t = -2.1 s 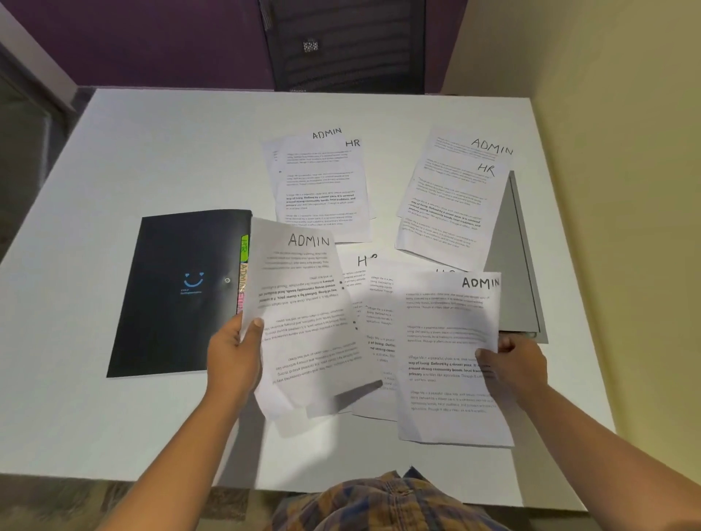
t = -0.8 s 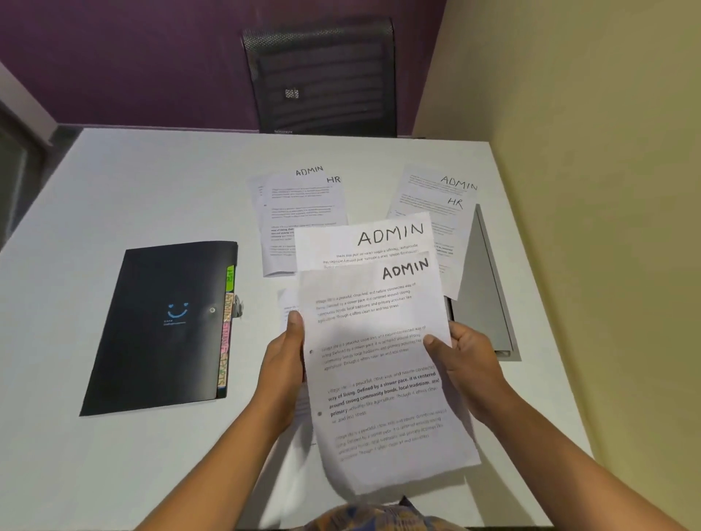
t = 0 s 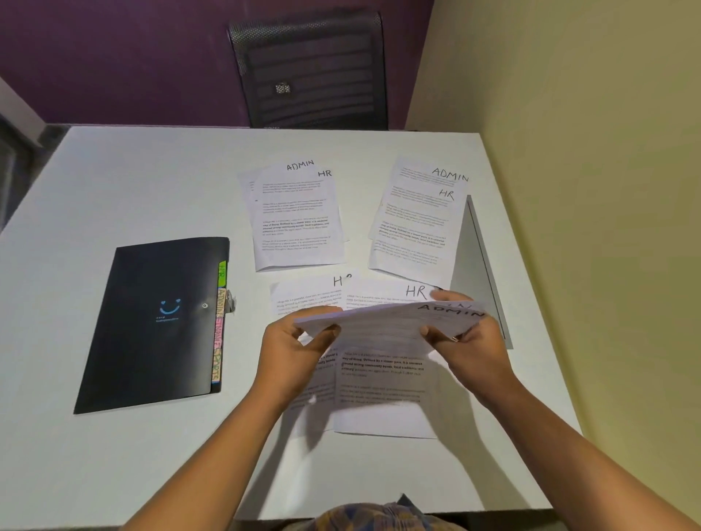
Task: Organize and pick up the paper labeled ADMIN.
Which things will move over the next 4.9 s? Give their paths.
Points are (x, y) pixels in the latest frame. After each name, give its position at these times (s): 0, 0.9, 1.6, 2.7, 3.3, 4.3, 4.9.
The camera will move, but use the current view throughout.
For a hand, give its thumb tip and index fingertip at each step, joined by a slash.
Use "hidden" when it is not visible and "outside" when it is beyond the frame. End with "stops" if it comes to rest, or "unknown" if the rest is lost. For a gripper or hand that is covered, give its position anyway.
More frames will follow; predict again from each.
white sheet labeled ADMIN: (383, 334) (379, 299) (346, 238) (338, 249) (344, 250) (324, 185) (325, 200)
white sheet labeled ADMIN: (433, 173) (433, 173) (424, 162) (409, 162) (455, 168) (363, 320) (377, 337)
left hand: (336, 328)/(340, 320) (324, 298)/(336, 294) (296, 247)/(303, 238) (292, 258)/(299, 249) (292, 264)/(300, 257) (295, 310)/(300, 293) (305, 335)/(301, 309)
right hand: (419, 328)/(427, 302) (430, 304)/(424, 303) (430, 241)/(451, 249) (446, 233)/(459, 225) (500, 180)/(496, 187) (450, 357)/(448, 346) (430, 300)/(421, 312)

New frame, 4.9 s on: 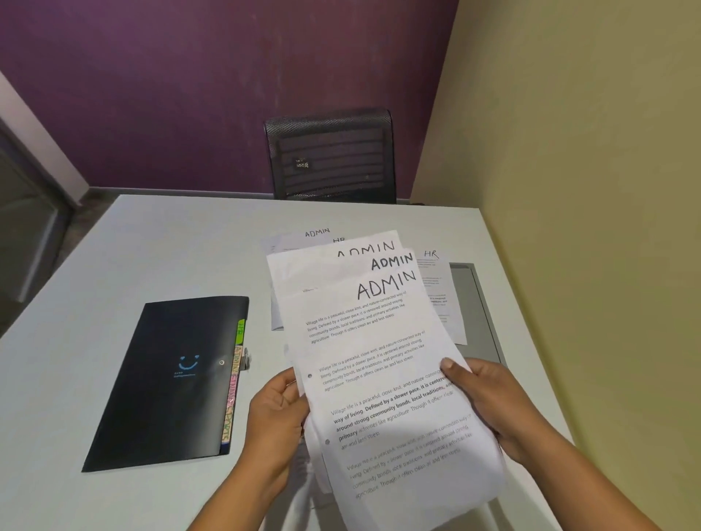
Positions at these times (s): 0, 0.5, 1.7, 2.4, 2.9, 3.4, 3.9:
white sheet labeled ADMIN: (345, 270) (357, 280) hidden hidden hidden hidden hidden
white sheet labeled ADMIN: (392, 400) (385, 407) (385, 341) (377, 304) (384, 306) stops
white sheet labeled HR: (301, 273) (301, 273) (301, 273) (310, 274) (319, 275) (333, 271) (335, 267)
left hand: (322, 396)/(320, 370) (329, 387)/(329, 364) (336, 357)/(338, 363) (288, 294)/(275, 298) (310, 297)/(284, 289) (324, 285)/(288, 282) (301, 273)/(295, 276)
right hand: (440, 365)/(431, 377) (440, 389)/(434, 372) (424, 366)/(425, 372) (415, 330)/(410, 327) (423, 336)/(420, 332) stops

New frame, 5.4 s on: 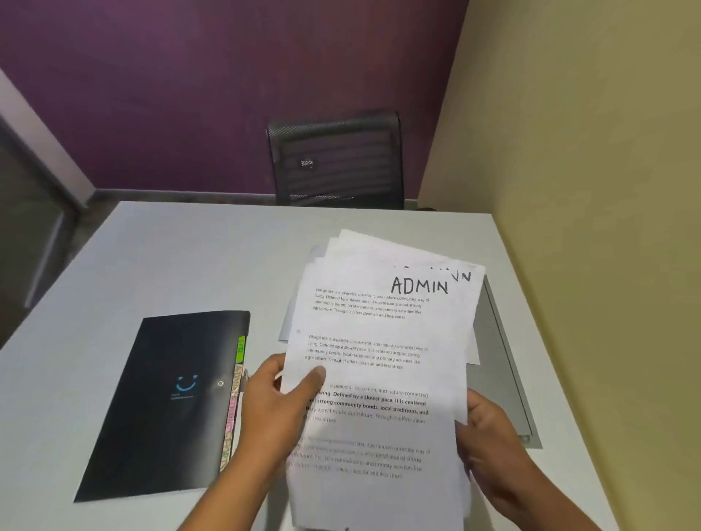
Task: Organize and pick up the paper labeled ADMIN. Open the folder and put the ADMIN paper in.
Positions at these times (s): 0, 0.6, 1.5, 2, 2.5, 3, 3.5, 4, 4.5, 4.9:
white sheet labeled ADMIN: hidden (381, 258) (423, 283) hidden hidden hidden hidden hidden hidden hidden
white sheet labeled ADMIN: (460, 279) (464, 290) (428, 327) hidden hidden hidden hidden hidden hidden hidden
white sheet labeled ADMIN: (378, 394) (405, 441) (404, 443) (399, 460) (383, 445) (302, 419) (285, 419) (267, 432) (212, 410) (195, 413)
black folder with smiley face: (171, 402) (171, 402) (171, 402) (171, 402) (171, 402) (171, 402) (171, 402) (176, 395) (153, 390) (162, 393)
left hand: (320, 373)/(314, 361) (345, 425)/(341, 395) (349, 434)/(342, 409) (355, 439)/(348, 410) (345, 426)/(347, 403) (278, 413)/(279, 393) (226, 433)/(203, 427) (186, 472)/(201, 419) (150, 449)/(122, 422) (135, 499)/(128, 442)
right hand: (415, 424)/(413, 399) (465, 386)/(444, 406) (444, 423)/(444, 406) (439, 446)/(434, 430) (425, 452)/(429, 451) (383, 433)/(405, 480) (362, 429)/(355, 438) (348, 442)/(336, 442) (313, 411)/(296, 412) (296, 413)/(283, 408)

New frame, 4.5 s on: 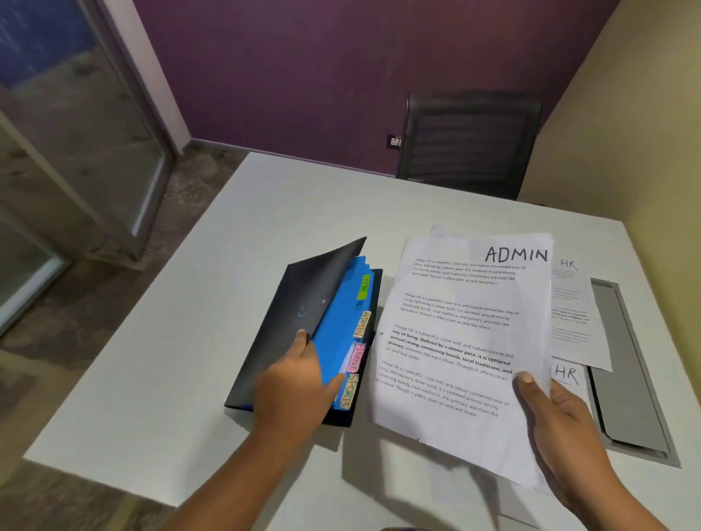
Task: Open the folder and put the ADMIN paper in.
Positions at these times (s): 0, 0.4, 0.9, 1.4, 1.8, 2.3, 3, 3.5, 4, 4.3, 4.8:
white sheet labeled ADMIN: (462, 353) (451, 350) (442, 338) (448, 337) (427, 329) (408, 313) (380, 318) (382, 325) hidden hidden hidden
black folder with smiley face: (298, 328) (302, 334) (309, 333) (310, 334) (321, 330) (321, 327) (334, 321) (342, 322) (328, 330) (321, 332) (320, 331)
left hand: (338, 377)/(308, 349) (317, 417)/(312, 367) (349, 400)/(327, 365) (345, 386)/(326, 331) (335, 372)/(326, 324) (342, 367)/(329, 320) (354, 369)/(338, 321) (365, 374)/(348, 324) (381, 397)/(368, 341) (382, 414)/(371, 371) (423, 420)/(400, 402)
right hand: (519, 375)/(496, 373) (502, 374)/(484, 367) (491, 362)/(475, 354) (495, 358)/(480, 354) (471, 345)/(462, 357) (465, 334)/(453, 347) (412, 328)/(405, 317) (386, 372)/(394, 336) (476, 421)/(473, 412) (547, 469)/(546, 452) (571, 512)/(567, 486)

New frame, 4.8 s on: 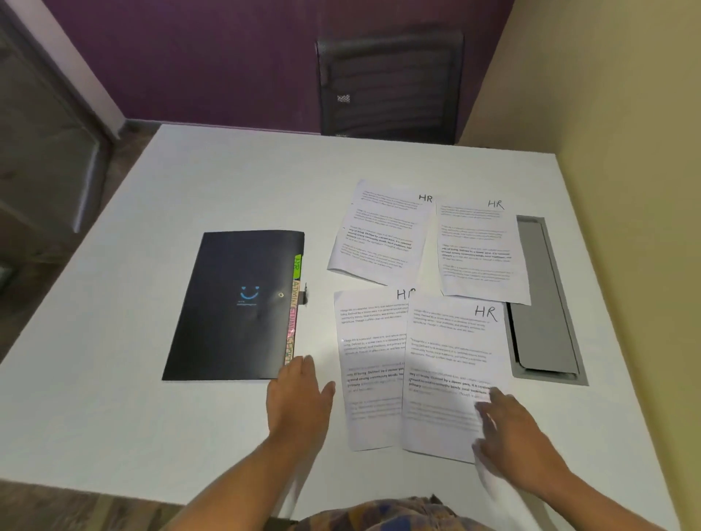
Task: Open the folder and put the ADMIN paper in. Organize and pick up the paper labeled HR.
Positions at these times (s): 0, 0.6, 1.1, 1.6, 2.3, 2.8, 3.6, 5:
white sheet labeled HR: (371, 369) (387, 372) (406, 362) (383, 331) (362, 281) (338, 240) (307, 211) (289, 230)
white sheet labeled HR: (455, 378) (455, 399) (481, 404) (508, 358) (423, 328) (402, 284) (376, 248) (361, 272)
white sheet labeled HR: (480, 250) (480, 250) (480, 250) (480, 250) (480, 250) (483, 245) (512, 207) (500, 232)
white sheet labeled HR: (383, 235) (383, 235) (383, 235) (383, 235) (383, 235) (383, 235) (383, 235) (450, 245)
left hand: (333, 377)/(313, 364) (412, 398)/(394, 394) (431, 409)/(426, 392) (388, 358)/(386, 346) (364, 331)/(377, 323) (357, 295)/(364, 278) (340, 264)/(345, 248) (318, 285)/(324, 265)
right hand: (475, 442)/(476, 419) (508, 471)/(488, 417) (527, 403)/(531, 380) (559, 351)/(547, 349) (452, 359)/(451, 348) (490, 269)/(501, 264) (514, 231)/(519, 231) (486, 281)/(482, 269)

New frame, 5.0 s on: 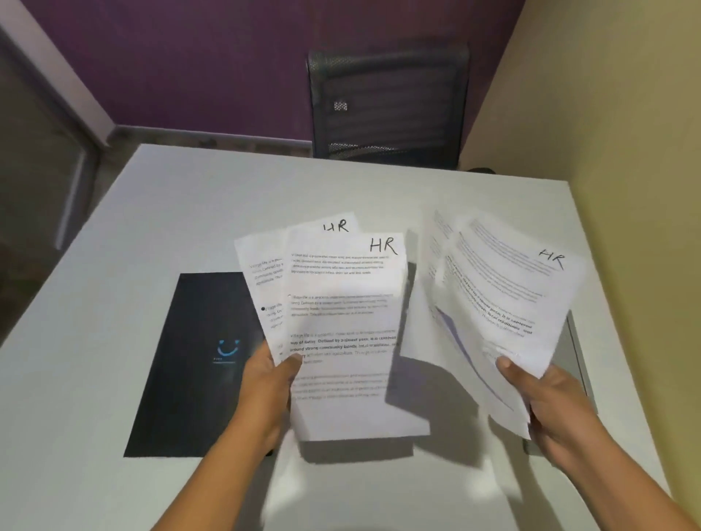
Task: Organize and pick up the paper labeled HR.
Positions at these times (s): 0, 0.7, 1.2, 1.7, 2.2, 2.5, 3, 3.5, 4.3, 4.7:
white sheet labeled HR: (266, 290) (355, 300) (336, 305) (388, 333) (366, 361) hidden hidden hidden hidden hidden
white sheet labeled HR: (350, 337) (401, 356) (411, 372) hidden hidden hidden hidden hidden hidden hidden
white sheet labeled HR: (513, 296) (523, 336) (561, 398) (488, 432) (492, 393) (468, 399) (474, 400) (458, 384) (417, 433) (422, 442)
left hand: (300, 358)/(307, 335) (390, 376)/(395, 360) (379, 383)/(380, 362) (397, 390)/(426, 391) (415, 424)/(435, 408) (423, 415)/(436, 382) (440, 403)/(427, 351) (420, 398)/(419, 380) (284, 415)/(268, 411) (266, 428)/(227, 401)
right hand: (498, 362)/(492, 343) (555, 430)/(549, 418) (608, 506)/(608, 487) (548, 525)/(552, 483) (523, 443)/(534, 421) (508, 431)/(529, 414) (510, 427)/(515, 396) (481, 414)/(486, 389) (469, 441)/(457, 448) (468, 453)/(452, 452)

